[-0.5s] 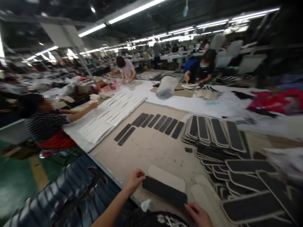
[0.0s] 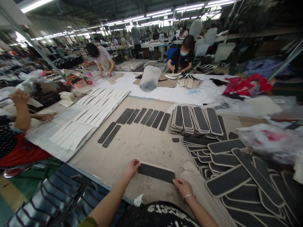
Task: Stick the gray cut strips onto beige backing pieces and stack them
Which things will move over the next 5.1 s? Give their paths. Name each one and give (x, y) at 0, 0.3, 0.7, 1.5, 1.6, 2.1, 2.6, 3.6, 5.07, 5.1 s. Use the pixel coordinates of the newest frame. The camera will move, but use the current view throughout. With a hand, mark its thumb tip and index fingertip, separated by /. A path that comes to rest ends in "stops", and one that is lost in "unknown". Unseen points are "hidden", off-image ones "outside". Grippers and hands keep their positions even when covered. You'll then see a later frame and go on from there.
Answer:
left hand: (139, 165)/(139, 164) (140, 164)/(140, 164) (140, 164)/(140, 163) (140, 163)/(141, 163) (140, 163)/(141, 163) (141, 163)/(141, 163) (139, 163)/(139, 161) (140, 166)/(139, 163) (155, 180)/(157, 170) (157, 183)/(159, 171)
right hand: (174, 180)/(175, 185) (174, 177)/(175, 184) (173, 177)/(175, 184) (173, 177)/(174, 183) (173, 177)/(174, 183) (173, 177)/(174, 183) (172, 177)/(175, 183) (173, 177)/(175, 183) (174, 184)/(165, 175) (174, 184)/(165, 175)

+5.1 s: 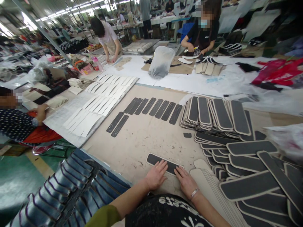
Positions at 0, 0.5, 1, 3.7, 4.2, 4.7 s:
left hand: (166, 178)/(168, 167) (155, 168)/(156, 156) (155, 168)/(156, 155) (117, 147)/(118, 146) (117, 140)/(115, 139) (121, 137)/(121, 138)
right hand: (183, 180)/(174, 171) (184, 180)/(174, 171) (156, 178)/(155, 162) unknown

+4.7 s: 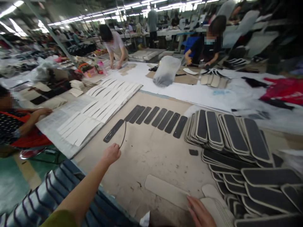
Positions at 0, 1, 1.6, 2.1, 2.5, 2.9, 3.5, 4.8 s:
gray cut strip: (124, 135) (168, 207) (167, 193) stops
left hand: (118, 152)/(118, 152) (145, 189)/(143, 192) (147, 177)/(146, 182) (147, 180)/(147, 178) (146, 181)/(146, 179) (146, 181)/(147, 178) (146, 182)/(147, 177) (157, 207)/(157, 186)
right hand: (191, 211)/(186, 198) (193, 212)/(191, 215) (190, 199)/(188, 202) (189, 200)/(188, 202) (189, 200)/(188, 202) (189, 200)/(189, 202) (188, 200)/(188, 202) (162, 217)/(161, 192)

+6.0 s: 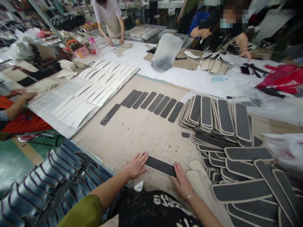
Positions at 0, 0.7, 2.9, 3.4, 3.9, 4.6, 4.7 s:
gray cut strip: (110, 114) (110, 114) (108, 112) (106, 112) (119, 127) (159, 219) (158, 207)
left hand: (147, 170)/(149, 157) (146, 166)/(148, 155) (107, 126)/(105, 125) (107, 125)/(106, 127) (108, 141)/(109, 142) (123, 183)/(124, 188) (124, 188)/(127, 194)
right hand: (174, 177)/(175, 164) (179, 170)/(181, 177) unknown

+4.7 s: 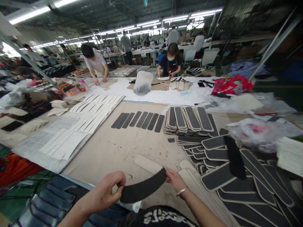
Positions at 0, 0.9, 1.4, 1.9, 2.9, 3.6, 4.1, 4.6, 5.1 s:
gray cut strip: (144, 189) (151, 168) (152, 168) (153, 170) (153, 174) stops
left hand: (118, 188)/(121, 191) (137, 155)/(137, 154) (135, 162)/(137, 154) (136, 163)/(138, 158) (136, 172)/(138, 168) stops
right hand: (166, 170)/(162, 169) (165, 173)/(165, 176) (166, 173)/(166, 177) (168, 173)/(167, 177) (170, 171)/(170, 175) stops

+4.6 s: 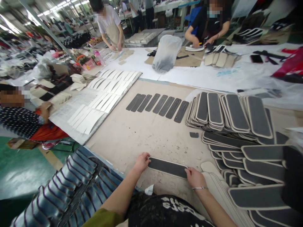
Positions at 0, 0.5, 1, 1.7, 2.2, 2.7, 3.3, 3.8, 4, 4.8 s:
left hand: (149, 161)/(150, 157) (149, 160)/(150, 157) (149, 161)/(150, 157) (149, 160)/(150, 157) (149, 161)/(150, 157) (149, 160)/(150, 157) (149, 160)/(150, 157) (180, 182)/(179, 165) (169, 177)/(169, 162) (156, 172)/(157, 158)
right hand: (187, 169)/(187, 173) (187, 169)/(188, 173) (187, 169)/(188, 172) (187, 169)/(187, 172) (187, 169)/(188, 171) (180, 170)/(181, 164) (180, 182)/(180, 167) (180, 182)/(181, 168) (180, 183)/(180, 168) (162, 179)/(160, 163)

